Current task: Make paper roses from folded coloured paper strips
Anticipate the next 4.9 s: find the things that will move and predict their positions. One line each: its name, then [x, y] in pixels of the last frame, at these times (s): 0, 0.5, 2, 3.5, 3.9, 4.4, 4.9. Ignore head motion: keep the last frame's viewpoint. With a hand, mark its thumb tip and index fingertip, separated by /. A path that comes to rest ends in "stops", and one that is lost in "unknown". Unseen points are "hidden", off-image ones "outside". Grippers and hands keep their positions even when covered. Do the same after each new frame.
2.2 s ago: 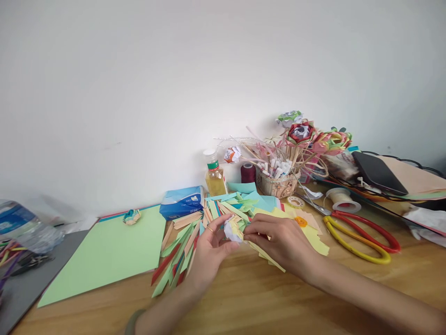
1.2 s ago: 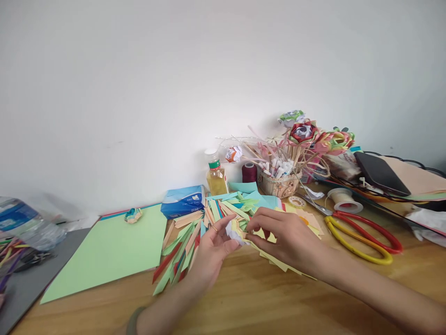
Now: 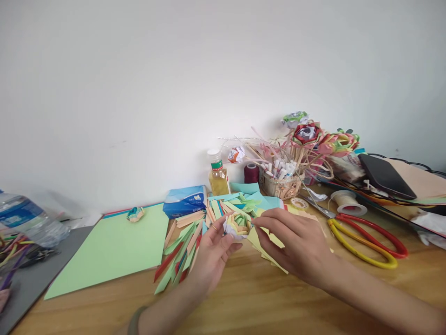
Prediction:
left hand: [232, 231]/[229, 217] [233, 233]/[232, 222] [236, 237]/[233, 215] [239, 245]/[236, 220] [240, 249]/[240, 226] stops
right hand: [261, 226]/[253, 224] [260, 245]/[240, 236] [257, 228]/[253, 227] [250, 233]/[251, 243] [251, 236]/[254, 244] [251, 237]/[252, 244] [249, 237]/[248, 242]

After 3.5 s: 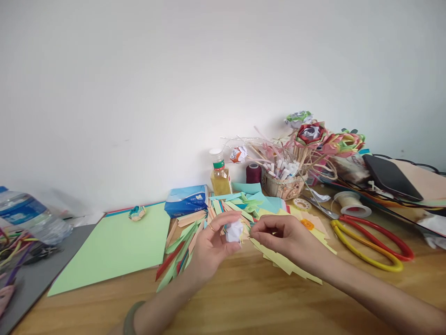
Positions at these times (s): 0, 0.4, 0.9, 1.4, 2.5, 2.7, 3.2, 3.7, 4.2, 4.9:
white, yellow and green paper rose: [236, 231] [238, 234] [239, 235] [238, 233] [238, 234] [240, 236] [239, 241] [239, 233] [238, 232] [235, 236]
left hand: [241, 245]/[239, 220] [242, 249]/[243, 226] [241, 250]/[247, 231] [240, 248]/[245, 228] [240, 248]/[244, 228] [242, 252]/[247, 233] [223, 219]/[245, 224] [240, 233]/[244, 220] [245, 244]/[239, 218] [240, 248]/[237, 229]
right hand: [253, 233]/[253, 243] [253, 236]/[256, 244] [254, 238]/[254, 244] [251, 238]/[250, 242] [251, 240]/[251, 243] [254, 237]/[253, 244] [256, 237]/[254, 241] [261, 228]/[254, 230] [256, 238]/[249, 240] [248, 241]/[254, 252]

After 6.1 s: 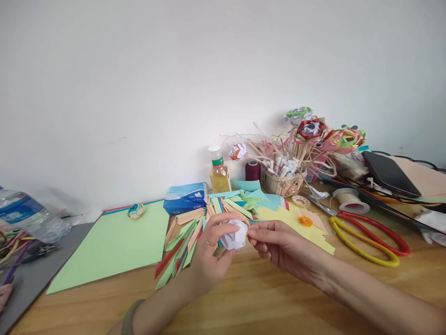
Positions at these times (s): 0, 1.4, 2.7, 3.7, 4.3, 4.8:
left hand: [231, 244]/[239, 231] [237, 238]/[235, 209] [238, 246]/[249, 224] [238, 251]/[249, 225] [237, 248]/[246, 222] [239, 251]/[247, 226]

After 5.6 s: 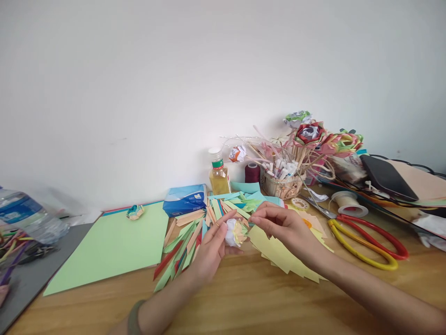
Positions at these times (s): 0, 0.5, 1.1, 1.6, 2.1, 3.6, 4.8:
white, yellow and green paper rose: [236, 232] [239, 242] [240, 246] [240, 243] [240, 240] [238, 231] [235, 228]
left hand: [226, 222]/[235, 211] [231, 226]/[244, 223] [233, 224]/[251, 232] [235, 226]/[247, 226] [232, 223]/[247, 223] [230, 226]/[237, 215] [240, 236]/[236, 213]
right hand: [250, 217]/[252, 231] [244, 239]/[243, 244] [248, 243]/[242, 245] [243, 234]/[250, 244] [251, 225]/[250, 228] [250, 233]/[251, 237] [258, 225]/[253, 229]

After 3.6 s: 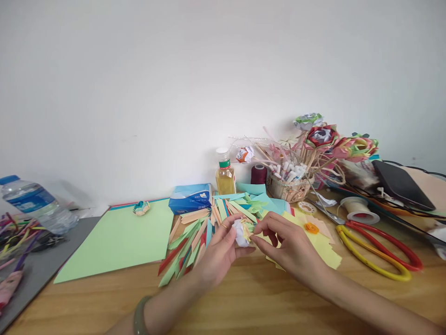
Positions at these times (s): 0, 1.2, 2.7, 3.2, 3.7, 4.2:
left hand: [236, 226]/[243, 217] [247, 237]/[242, 214] [239, 232]/[243, 213] [245, 241]/[251, 224] [244, 240]/[246, 221] [247, 242]/[246, 224]
right hand: [256, 235]/[256, 239] [264, 227]/[259, 231] [254, 233]/[251, 238] [254, 239]/[254, 246] [259, 241]/[252, 243] [257, 235]/[255, 239]

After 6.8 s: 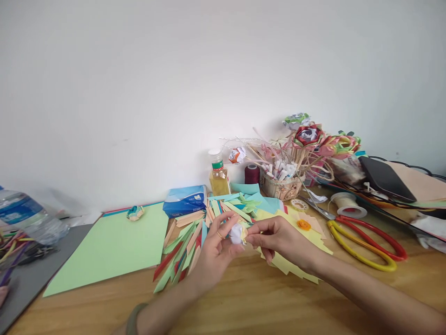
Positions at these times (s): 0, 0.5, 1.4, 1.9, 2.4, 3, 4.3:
left hand: [240, 245]/[240, 217] [239, 239]/[240, 218] [239, 236]/[240, 215] [241, 240]/[243, 219] [243, 244]/[246, 225] [243, 242]/[245, 224] [231, 225]/[239, 216]
right hand: [244, 238]/[246, 244] [246, 236]/[249, 244] [244, 235]/[246, 242] [244, 239]/[250, 244] [244, 242]/[251, 244] [243, 241]/[250, 245] [249, 221]/[252, 232]

